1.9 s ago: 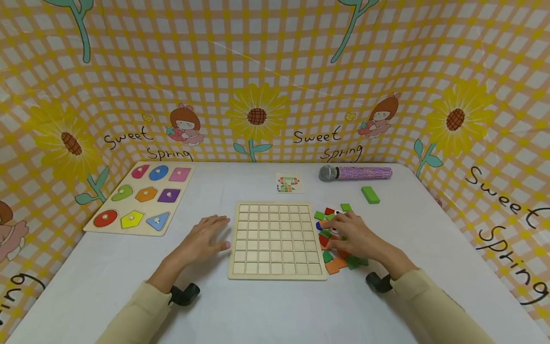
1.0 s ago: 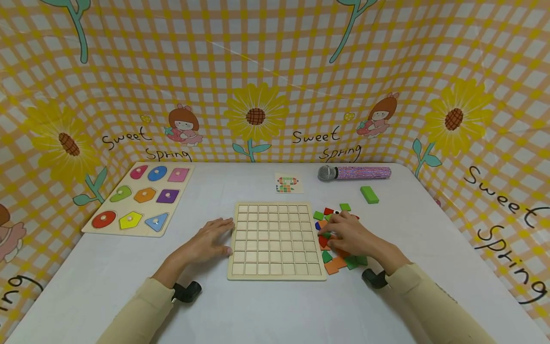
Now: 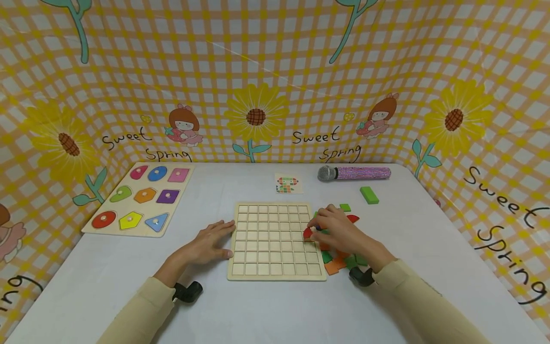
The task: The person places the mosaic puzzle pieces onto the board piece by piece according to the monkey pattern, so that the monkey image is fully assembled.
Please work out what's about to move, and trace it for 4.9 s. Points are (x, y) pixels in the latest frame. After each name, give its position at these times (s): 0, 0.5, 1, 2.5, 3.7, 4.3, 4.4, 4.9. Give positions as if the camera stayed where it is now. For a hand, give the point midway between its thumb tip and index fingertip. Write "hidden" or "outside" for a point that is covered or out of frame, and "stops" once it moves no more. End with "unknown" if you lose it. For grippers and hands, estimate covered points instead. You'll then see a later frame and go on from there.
red quarter-circle tile: (308, 234) (275, 218) (258, 216) (253, 218) stops
right hand: (323, 232) (292, 219) (276, 216) (280, 215) (363, 205) (361, 207) stops

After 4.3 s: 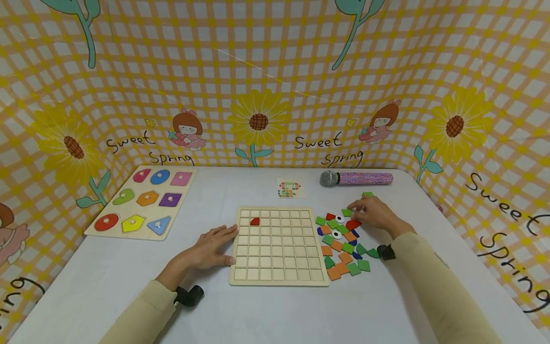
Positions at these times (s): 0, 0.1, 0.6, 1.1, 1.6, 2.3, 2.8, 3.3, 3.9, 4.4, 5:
light green square tile: (347, 212) (347, 212) (345, 212) (322, 216) (283, 219) (266, 221) stops
right hand: (363, 212) (363, 212) (361, 212) (339, 215) (301, 219) (283, 220) (281, 222) (294, 218) (332, 214) (337, 216) (334, 219)

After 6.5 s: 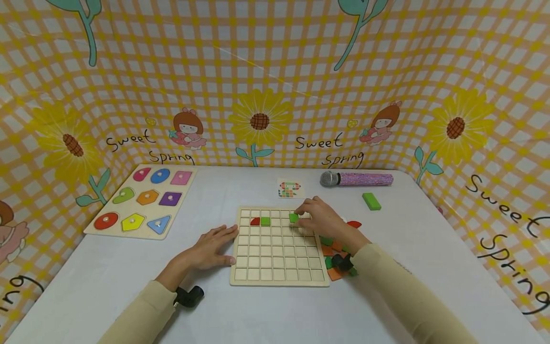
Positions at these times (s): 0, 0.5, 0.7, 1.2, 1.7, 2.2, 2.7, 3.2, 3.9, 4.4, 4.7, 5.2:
light green square tile: (294, 218) (278, 218) stops
right hand: (309, 218) (292, 218) (291, 219) (291, 221) (291, 221) (317, 217) (343, 223) (346, 224) (345, 224) (346, 224) (350, 223) (343, 219)

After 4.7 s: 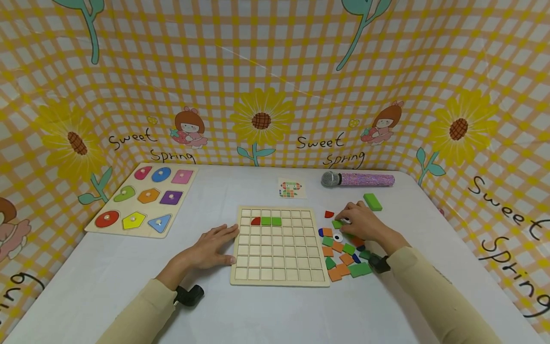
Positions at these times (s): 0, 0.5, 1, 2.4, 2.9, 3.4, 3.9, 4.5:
light green square tile: (338, 224) (330, 219) (302, 219) (287, 221) stops
right hand: (351, 224) (344, 219) (317, 218) (306, 218) (337, 215) (346, 220) (333, 219) (331, 219)

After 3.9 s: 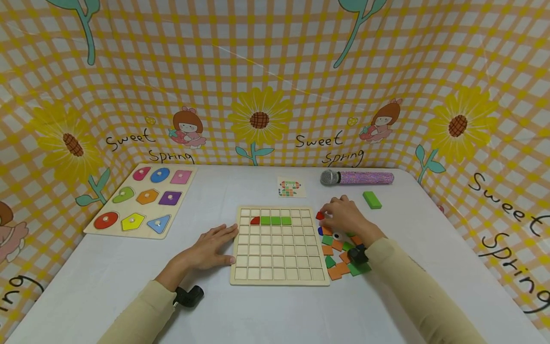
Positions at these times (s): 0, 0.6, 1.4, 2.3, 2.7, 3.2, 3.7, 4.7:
red quarter-circle tile: (321, 216) (318, 216) (297, 218) stops
right hand: (333, 218) (330, 218) (309, 220) (310, 221) (325, 218) (334, 228) (335, 233) (336, 234)

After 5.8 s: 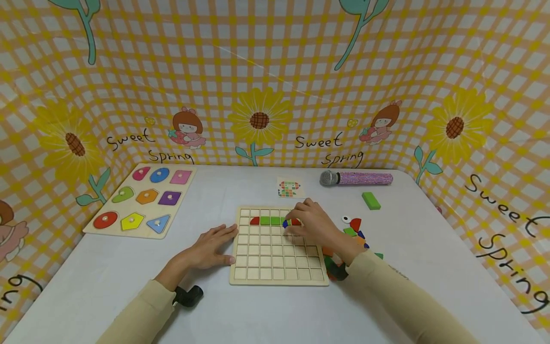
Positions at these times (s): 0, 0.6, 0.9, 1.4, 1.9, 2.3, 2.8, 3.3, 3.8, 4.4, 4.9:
blue semicircle tile: (285, 225) (249, 223) (244, 223) (246, 228) stops
orange square tile: (333, 234) (333, 234) (333, 234) (333, 234) (333, 234) (333, 234) (333, 234) (334, 234) (334, 234) (333, 235) (308, 230)
right hand: (300, 225) (264, 224) (261, 224) (262, 228) (262, 229) (266, 228) (302, 222) (335, 227) (342, 234) (346, 235) (320, 229)

